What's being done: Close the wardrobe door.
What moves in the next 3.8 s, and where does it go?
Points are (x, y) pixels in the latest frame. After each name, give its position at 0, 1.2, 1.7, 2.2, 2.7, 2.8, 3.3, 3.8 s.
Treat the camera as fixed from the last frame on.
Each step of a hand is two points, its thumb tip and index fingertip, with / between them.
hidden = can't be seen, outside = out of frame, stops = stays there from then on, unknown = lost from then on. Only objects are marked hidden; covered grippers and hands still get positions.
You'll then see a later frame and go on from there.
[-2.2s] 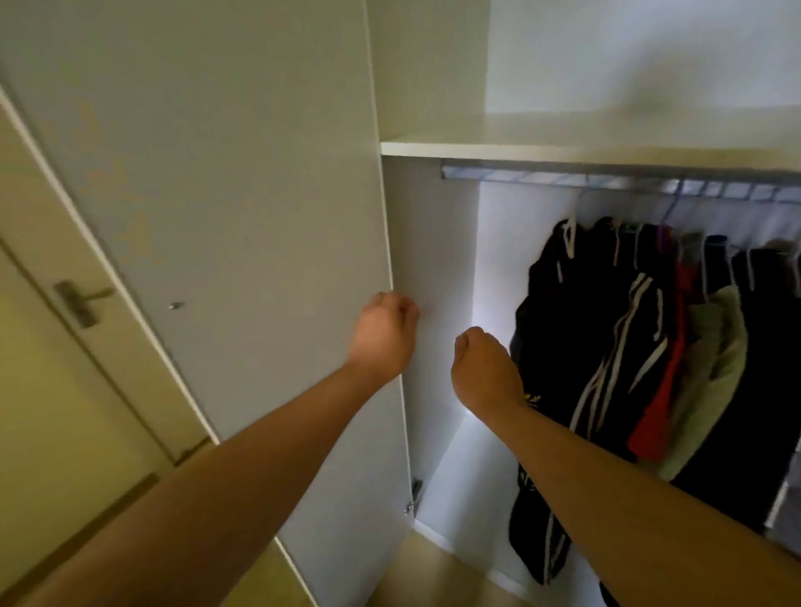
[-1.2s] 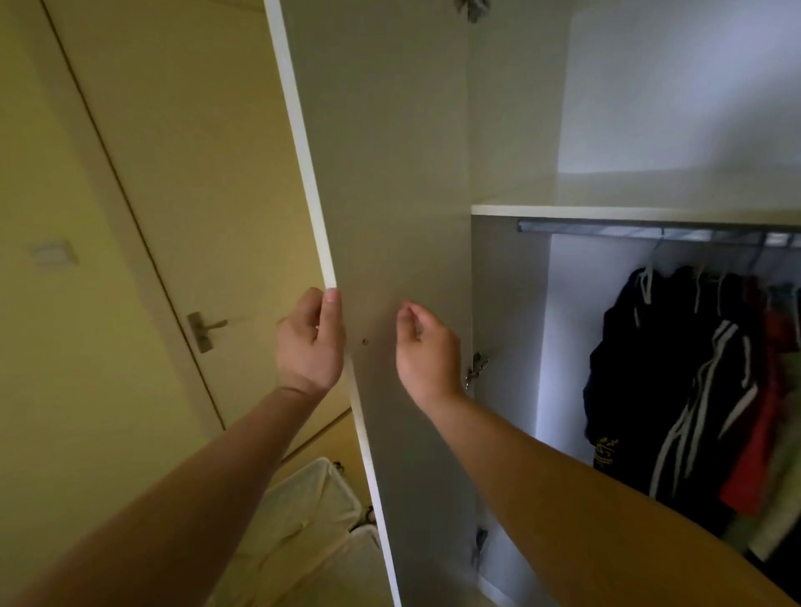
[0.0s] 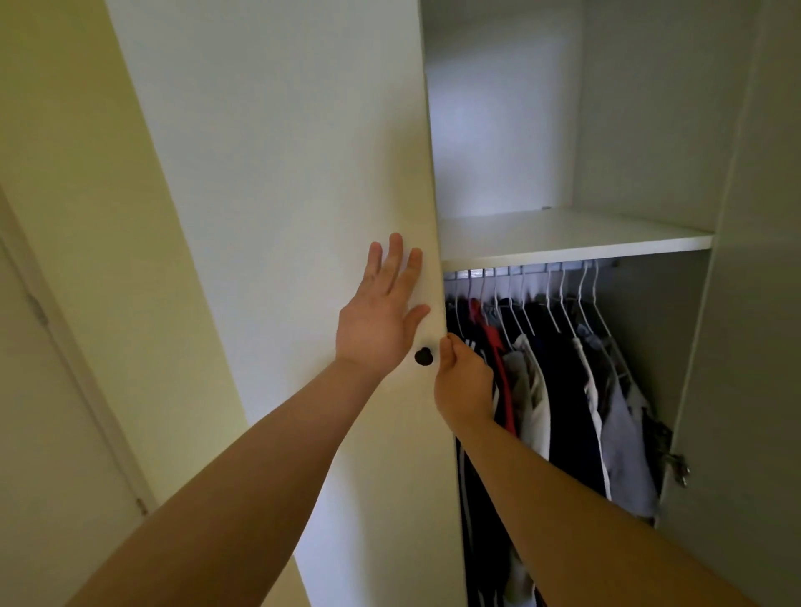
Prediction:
white wardrobe door: (319, 294) (328, 302) (485, 440) stops
white wardrobe door: (751, 363) (751, 363) outside outside (663, 370) (634, 366) (636, 333) (583, 326)
left hand: (426, 301)/(413, 249) (448, 347)/(461, 319) outside outside (633, 569)/(632, 470) (580, 527)/(575, 452) (460, 423)/(472, 406) (460, 402)/(477, 365)
right hand: (447, 338)/(439, 340) (520, 317)/(504, 327) outside outside (617, 340)/(658, 333) (553, 327)/(595, 320) (477, 306)/(478, 274) (483, 302)/(469, 253)

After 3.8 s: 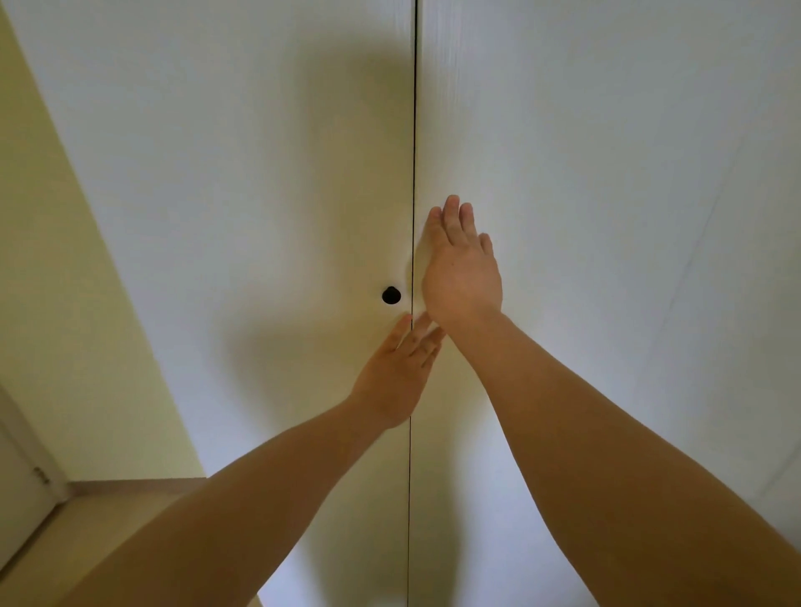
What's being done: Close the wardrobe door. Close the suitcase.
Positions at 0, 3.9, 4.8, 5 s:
left hand: (419, 370)/(439, 331) outside outside outside
right hand: (455, 261)/(443, 203) outside outside outside

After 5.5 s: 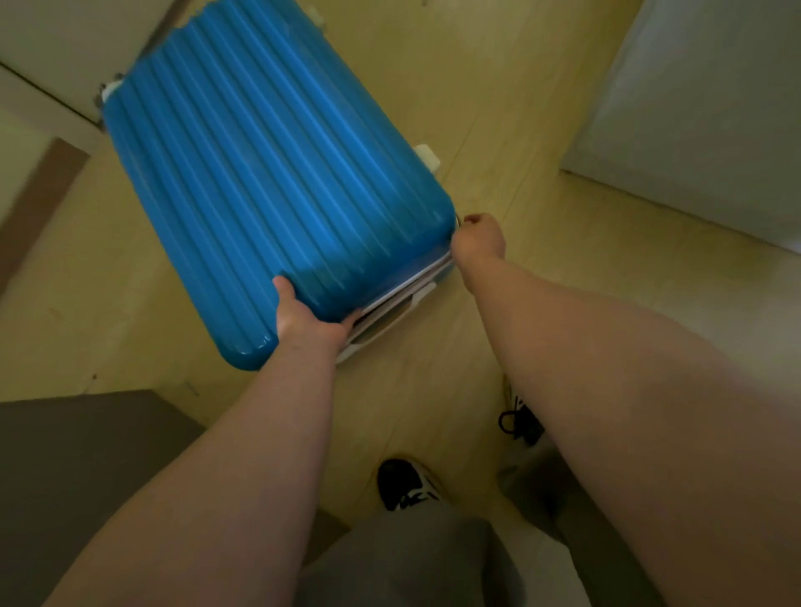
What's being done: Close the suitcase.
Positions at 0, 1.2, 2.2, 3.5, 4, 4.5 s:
blue hard-shell suitcase: (282, 175) (290, 177) (294, 189) (340, 170) (324, 156) (338, 154)
left hand: (292, 258)/(303, 296) (293, 249)/(301, 297) (249, 280)/(260, 332) (382, 192)/(389, 237) (395, 187)/(376, 218) (397, 192)/(384, 224)
right hand: (468, 232)/(471, 219) (484, 236)/(479, 234) (456, 279)/(447, 280) (534, 276)/(514, 258) (542, 257)/(519, 247) (441, 310)/(435, 304)

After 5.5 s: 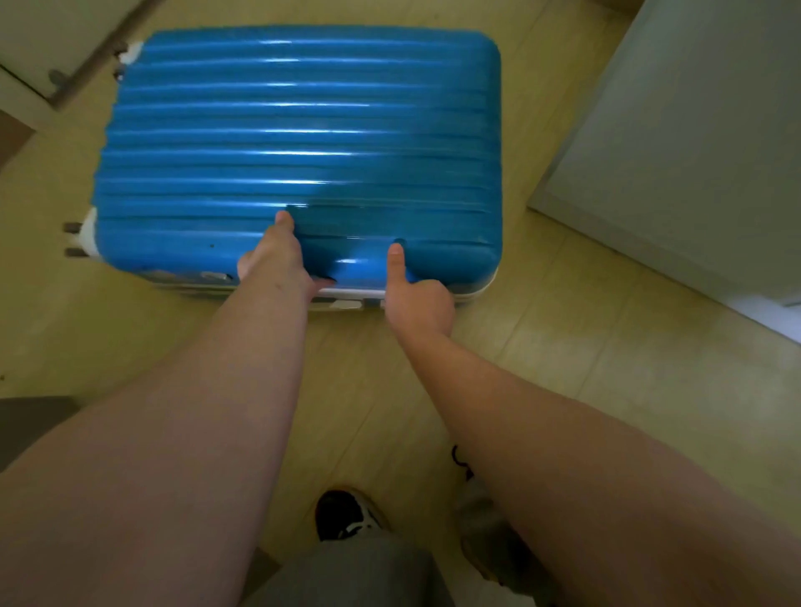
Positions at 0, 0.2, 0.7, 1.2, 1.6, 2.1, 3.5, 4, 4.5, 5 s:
blue hard-shell suitcase: (300, 156) (279, 171) (251, 152) (264, 148) (274, 147) (282, 161) (294, 172) (280, 169) (257, 177) (254, 175)
left hand: (299, 209)/(278, 248) (325, 216)/(326, 236) (197, 284)/(155, 276) (265, 259)/(248, 261) (218, 241)/(232, 245) (267, 336)/(261, 314) (374, 353)/(378, 357) (379, 320)/(384, 318) (313, 348)/(314, 345) (351, 335)/(332, 321)
right hand: (397, 246)/(404, 297) (434, 193)/(445, 215) (310, 254)/(375, 209) (388, 243)/(421, 141) (406, 171)/(456, 192) (351, 178)/(361, 221) (350, 178)/(398, 217) (359, 173)/(396, 222) (381, 174)/(378, 223) (386, 166)/(389, 206)

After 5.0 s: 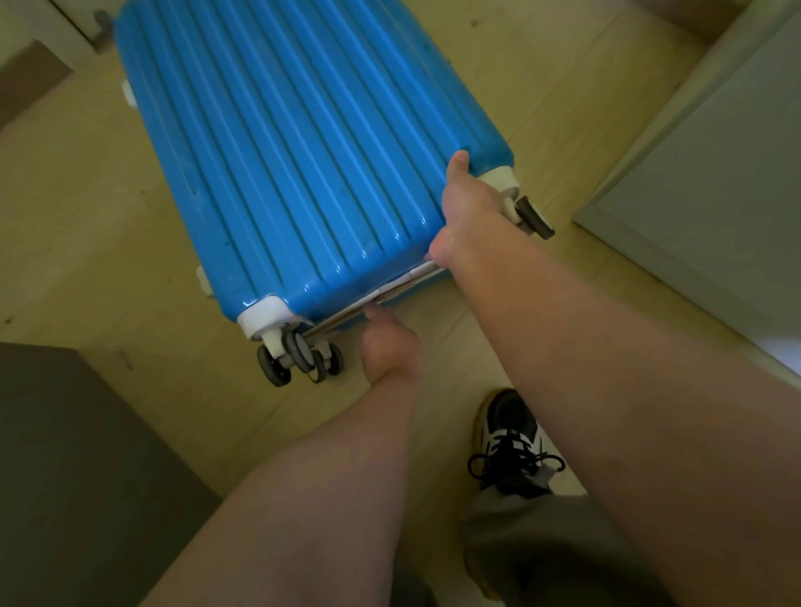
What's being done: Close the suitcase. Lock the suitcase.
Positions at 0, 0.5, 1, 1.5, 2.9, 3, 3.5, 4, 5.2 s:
blue hard-shell suitcase: (313, 144) (313, 155) (313, 148) (299, 154) (298, 142) (302, 136) (299, 131) (251, 134) (107, 140)
left hand: (384, 327)/(365, 310) (430, 308)/(429, 299) (415, 308)/(420, 312) (359, 346)/(363, 340) (399, 301)/(393, 296) (346, 235)/(338, 226) (242, 262)/(187, 278) (265, 320)/(263, 347) (132, 261)/(144, 280)
right hand: (456, 155)/(450, 197) (455, 171)/(438, 213) (538, 183)/(529, 206) (452, 205)/(439, 250) (406, 204)/(432, 202) (402, 201)/(426, 203) (398, 172)/(429, 171) (282, 162)/(356, 63) (224, 254)/(176, 96)

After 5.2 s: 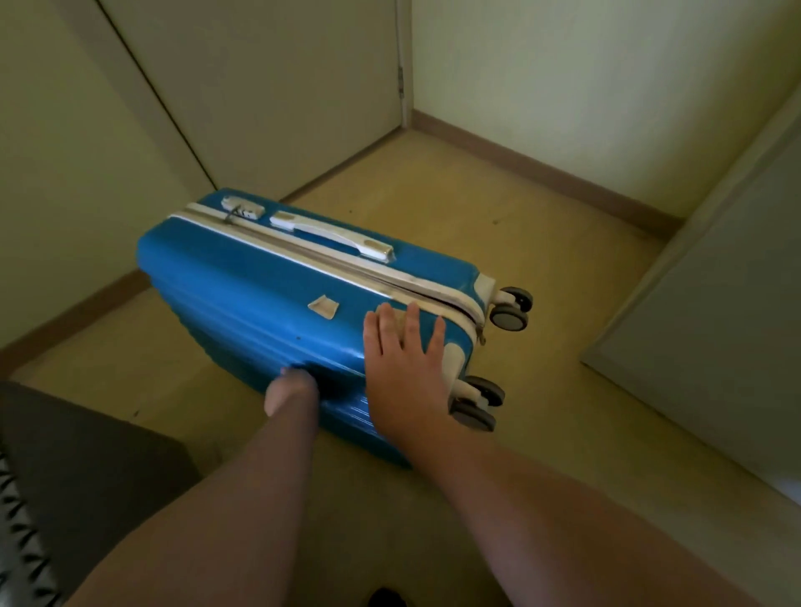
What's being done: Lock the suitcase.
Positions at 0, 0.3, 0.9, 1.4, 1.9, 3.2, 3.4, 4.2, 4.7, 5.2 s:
blue hard-shell suitcase: (313, 313) (307, 338) (300, 349) (302, 349) (297, 351) (396, 341) (395, 344) (404, 338) (439, 342) (528, 351)
left hand: (292, 376)/(287, 388) (293, 327)/(243, 321) (358, 315)/(330, 286) (368, 324)/(339, 291) (370, 333)/(338, 298) (308, 334)/(245, 317) (304, 336)/(245, 319) (224, 367)/(212, 327) (301, 408)/(278, 373) (483, 449)/(406, 393)
right hand: (374, 376)/(374, 306) (409, 416)/(397, 340) (508, 336)/(497, 331) (517, 341)/(519, 352) (449, 319)/(453, 329) (492, 256)/(501, 255) (468, 282)/(471, 277) (296, 351)/(313, 362) (383, 352)/(398, 367) (527, 368)/(534, 378)

